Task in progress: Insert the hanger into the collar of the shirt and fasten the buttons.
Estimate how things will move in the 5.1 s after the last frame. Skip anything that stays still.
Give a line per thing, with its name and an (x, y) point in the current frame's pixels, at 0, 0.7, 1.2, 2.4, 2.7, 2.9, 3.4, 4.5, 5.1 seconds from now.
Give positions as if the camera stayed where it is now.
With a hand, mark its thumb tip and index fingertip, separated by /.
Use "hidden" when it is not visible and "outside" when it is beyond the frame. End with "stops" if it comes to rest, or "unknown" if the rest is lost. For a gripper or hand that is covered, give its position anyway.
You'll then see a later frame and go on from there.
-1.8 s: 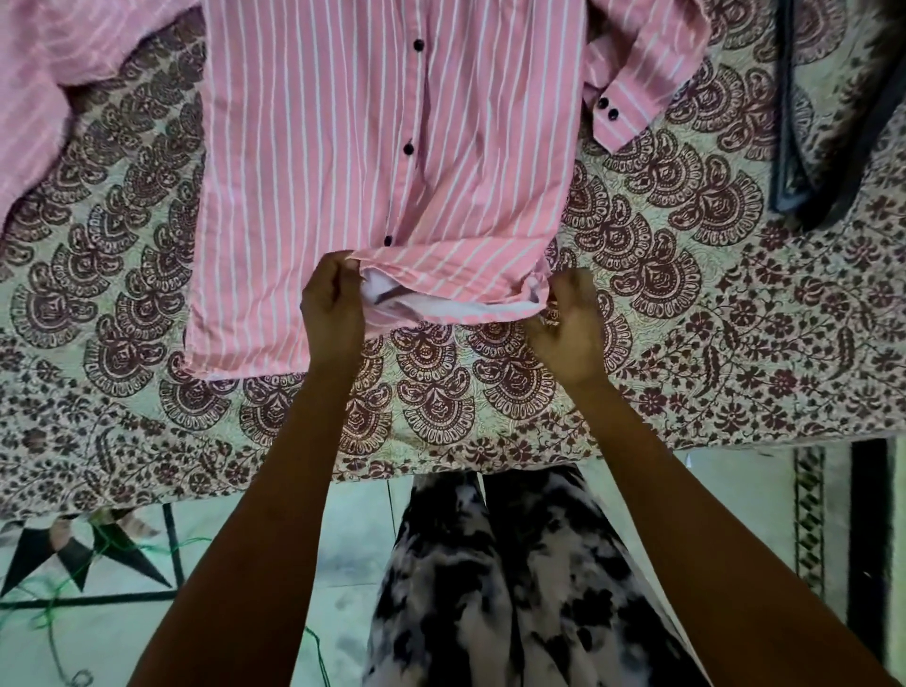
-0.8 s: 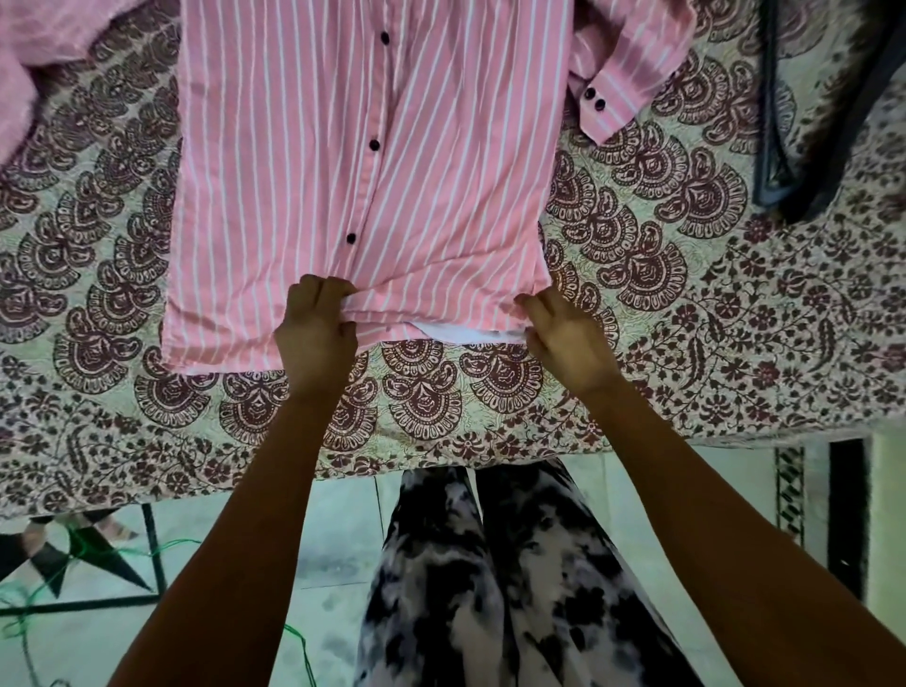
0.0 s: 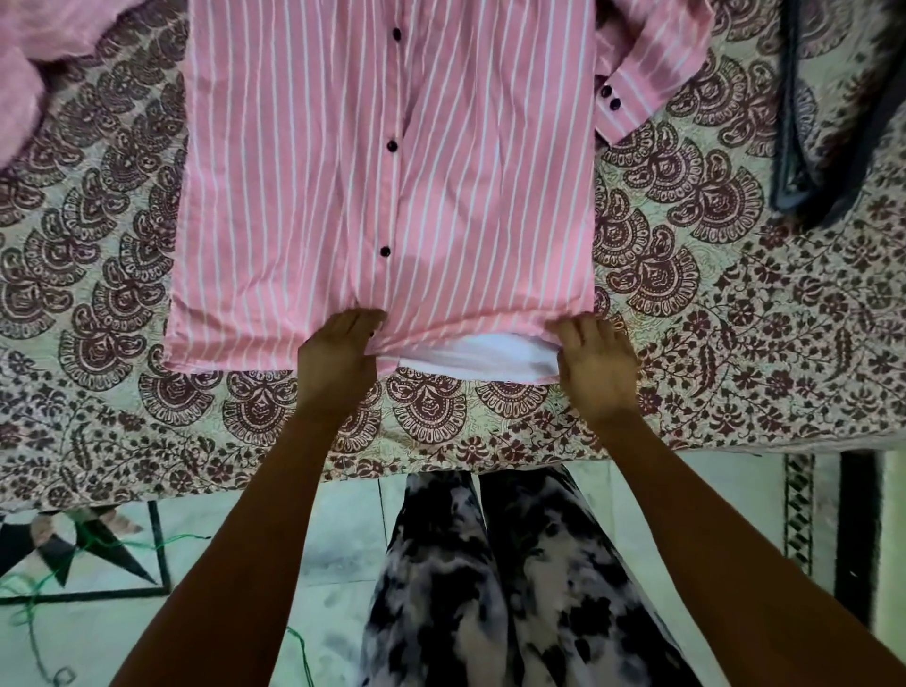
pink striped shirt: (392, 99) (386, 106) (405, 138) (392, 128) (384, 125) (367, 121) (366, 124) (391, 136) (380, 34)
left hand: (359, 354)/(382, 319) (314, 332)/(321, 314) (268, 382)/(279, 368) (287, 388)/(287, 353) (250, 332)/(235, 334) (177, 360)/(187, 367) (203, 367)/(196, 352) (343, 395)/(320, 406) (343, 264)/(335, 265)
right hand: (567, 342)/(563, 325) (429, 389)/(422, 359) (424, 402)/(425, 375) (392, 338)/(381, 318) (372, 352)/(362, 337) (351, 361)/(339, 348) (333, 384)/(327, 381) (564, 363)/(570, 340) (531, 290)/(535, 283)

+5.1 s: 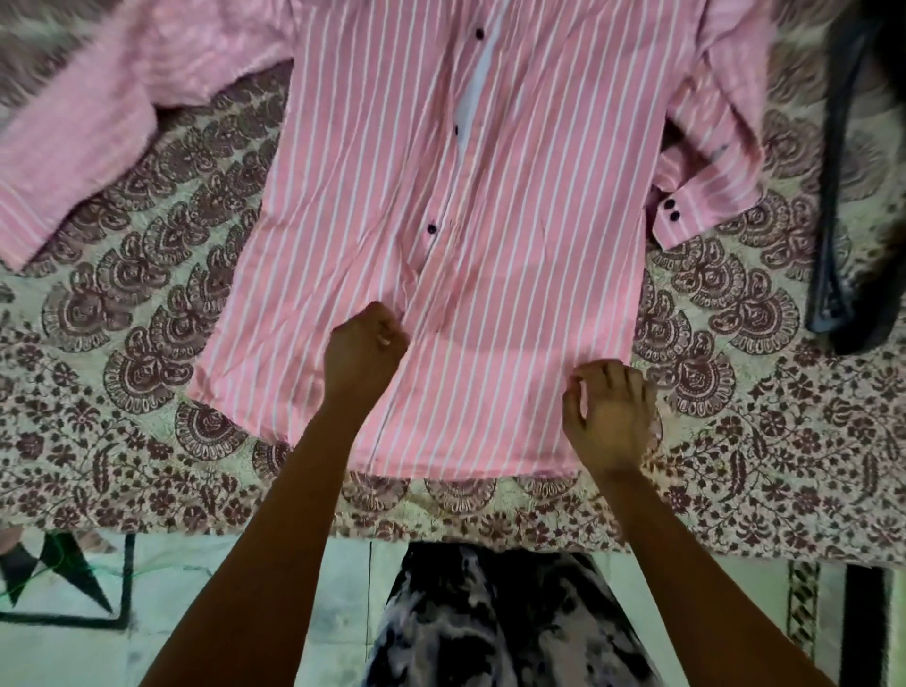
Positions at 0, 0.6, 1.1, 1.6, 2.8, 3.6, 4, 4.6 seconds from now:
pink striped shirt: (474, 149) (467, 267) (461, 215) (470, 190) (504, 151) (531, 178) (570, 165) (583, 184)
left hand: (402, 337)/(396, 338) (492, 102)/(474, 96) (507, 35)/(477, 28) outside (814, 81)/(801, 127) outside outside/(802, 205) outside
right hand: (577, 385)/(579, 376) (625, 161)/(651, 161) (662, 122)/(671, 107) outside (794, 184)/(828, 142) (853, 159)/(851, 173) outside outside

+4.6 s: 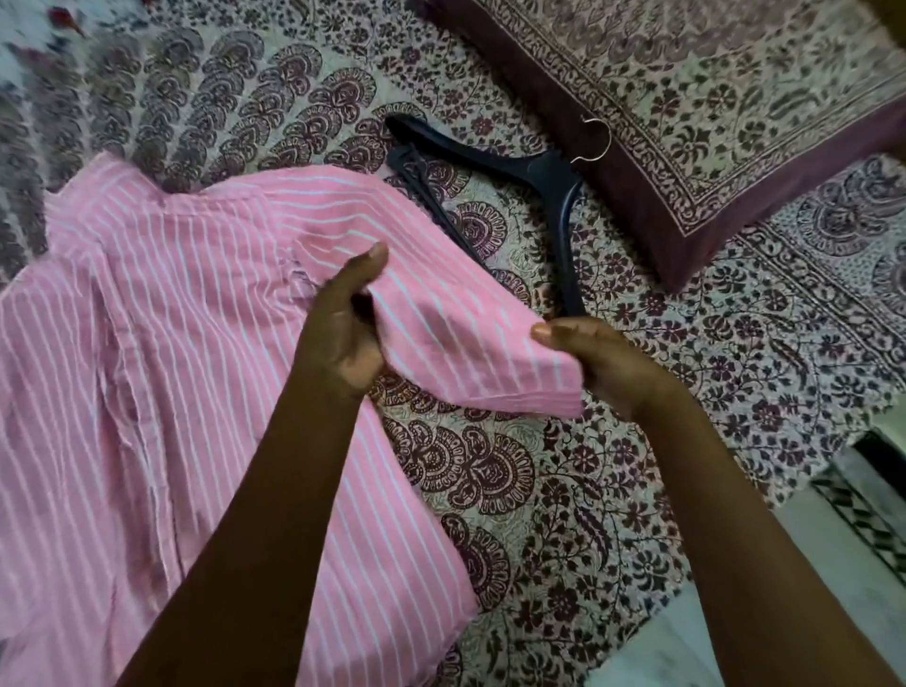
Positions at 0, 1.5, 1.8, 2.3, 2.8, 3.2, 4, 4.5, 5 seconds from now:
pink striped shirt: (177, 460) (202, 464) (204, 459) (182, 463) (226, 424) (243, 422) (207, 455) stops
black plastic hanger: (531, 198) (531, 198) (531, 198) (531, 198) (531, 198) (577, 203) (529, 103) (296, 164) outside
left hand: (400, 255)/(397, 245) (592, 404)/(591, 392) (516, 412)/(514, 398) (347, 293)/(351, 281) (277, 189)/(272, 193) (280, 189)/(279, 172) (346, 188)/(342, 170) (148, 120)/(87, 33) outside
right hand: (526, 342)/(521, 360) (636, 388)/(604, 402) (655, 399)/(680, 385) (450, 279)/(445, 260) (344, 206)/(354, 219) (402, 186)/(399, 171) (551, 119)/(570, 87) (272, 136)/(295, 109) (75, 326)/(88, 290)

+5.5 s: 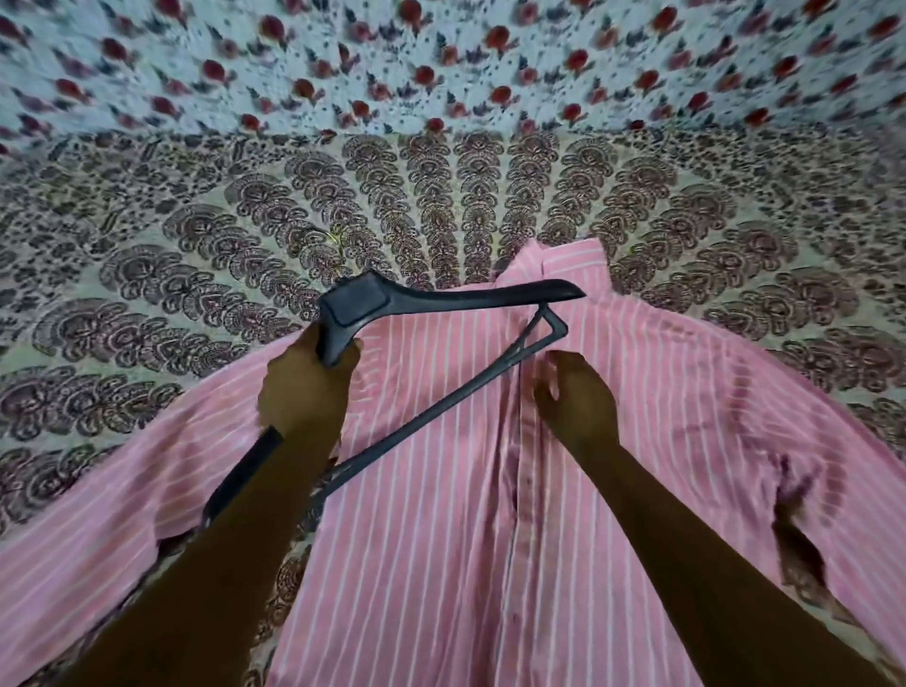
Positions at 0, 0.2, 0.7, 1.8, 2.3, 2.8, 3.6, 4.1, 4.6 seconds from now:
pink striped shirt: (524, 552) (525, 542) (572, 529) (563, 519) (567, 514) (568, 504) (572, 505) (563, 524) (527, 572)
black plastic hanger: (371, 323) (363, 309) (392, 291) (570, 285) (585, 274) (581, 272) (549, 262) hidden hidden
left hand: (354, 339)/(333, 329) (350, 327)/(329, 329) (373, 314)/(352, 304) (522, 247)/(522, 240) (566, 357)/(540, 322) (450, 282)/(455, 289) (545, 256)/(533, 277) (567, 294)/(554, 284) (498, 559)/(506, 519)
right hand: (538, 383)/(548, 360) (511, 369)/(543, 342) (631, 291)/(626, 313) (656, 296)/(656, 281) (668, 289)/(671, 279) (659, 290)/(666, 274) (623, 283)/(633, 278) (598, 327)/(604, 301) (572, 602)/(562, 558)

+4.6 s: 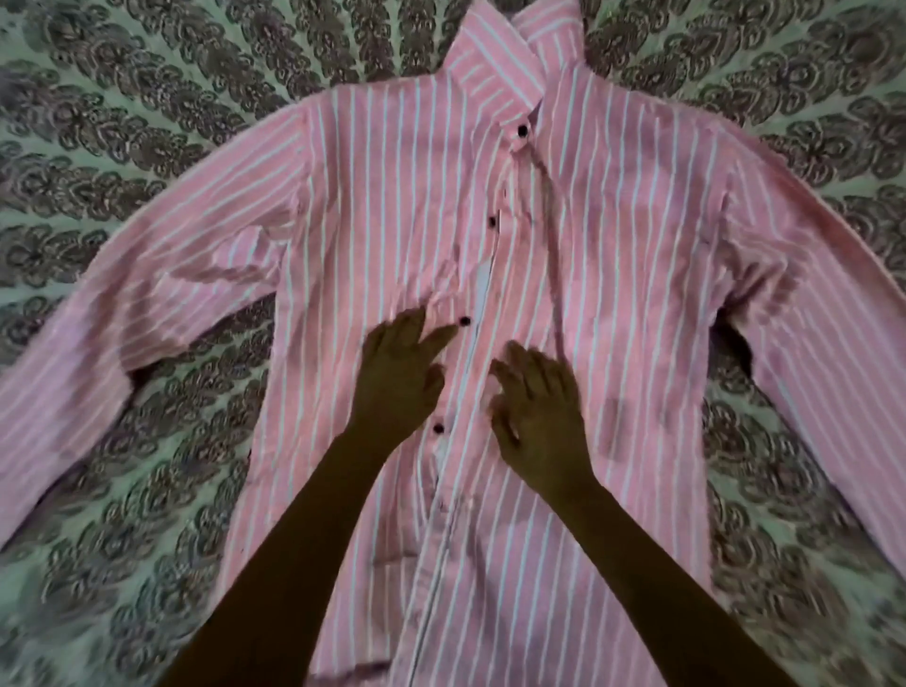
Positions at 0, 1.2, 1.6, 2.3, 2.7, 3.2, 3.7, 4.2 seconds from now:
pink striped shirt: (481, 382) (452, 413) (446, 451) (467, 439) (470, 441) (473, 426) (474, 434) (473, 442)
left hand: (435, 369)/(448, 336) outside/(379, 667) outside outside (412, 679)/(429, 659) (424, 664)/(427, 668) (434, 674)/(435, 669) (435, 681)/(439, 679)
right hand: (501, 399)/(498, 366) outside/(417, 664) outside outside (439, 672)/(464, 644) (460, 655)/(457, 622) (463, 685)/(456, 664) (461, 680)/(457, 665)

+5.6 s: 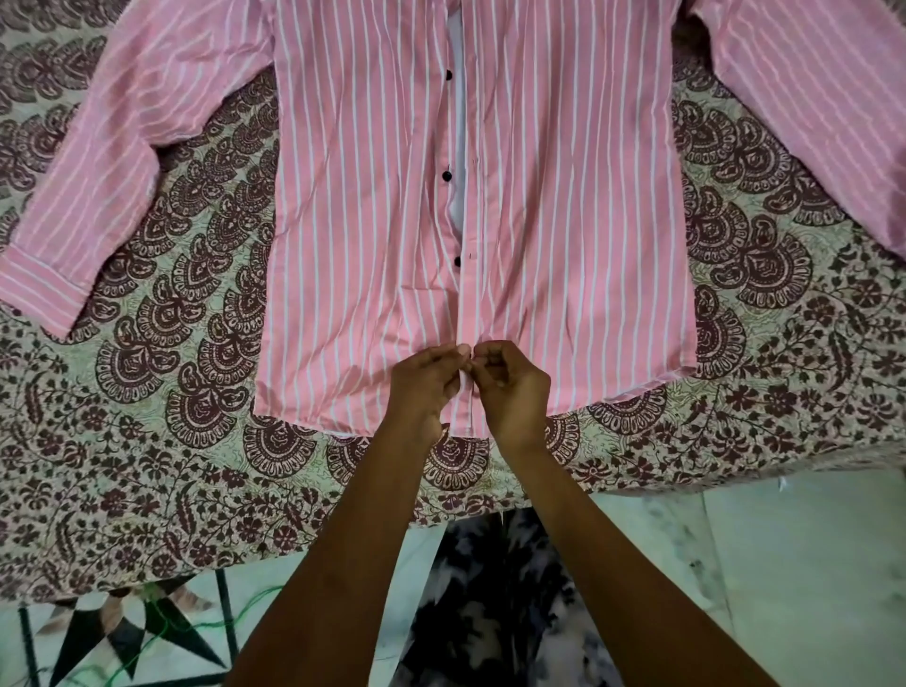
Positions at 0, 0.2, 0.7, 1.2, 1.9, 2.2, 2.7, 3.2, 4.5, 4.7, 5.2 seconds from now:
pink striped shirt: (474, 135) (474, 140) (482, 145) (480, 143) (473, 153) (473, 157) (471, 171) (470, 176) (471, 179) (467, 179) (466, 136)
left hand: (468, 350)/(461, 349) (467, 350)/(462, 348) (471, 350)/(474, 349) (462, 344)/(467, 342) (454, 327)/(458, 323) (455, 343)/(462, 324) (464, 340)/(456, 330) (464, 341)/(457, 335) (460, 349)/(458, 340) (449, 334)/(457, 330) (430, 285)/(442, 275)
right hand: (474, 361)/(474, 349) (475, 364)/(475, 352) (485, 364)/(471, 359) (471, 352)/(472, 346) (467, 340)/(472, 318) (454, 354)/(471, 322) (479, 352)/(480, 344) (477, 355)/(474, 342) (479, 350)/(474, 348) (468, 347)/(463, 345) (469, 288)/(483, 267)

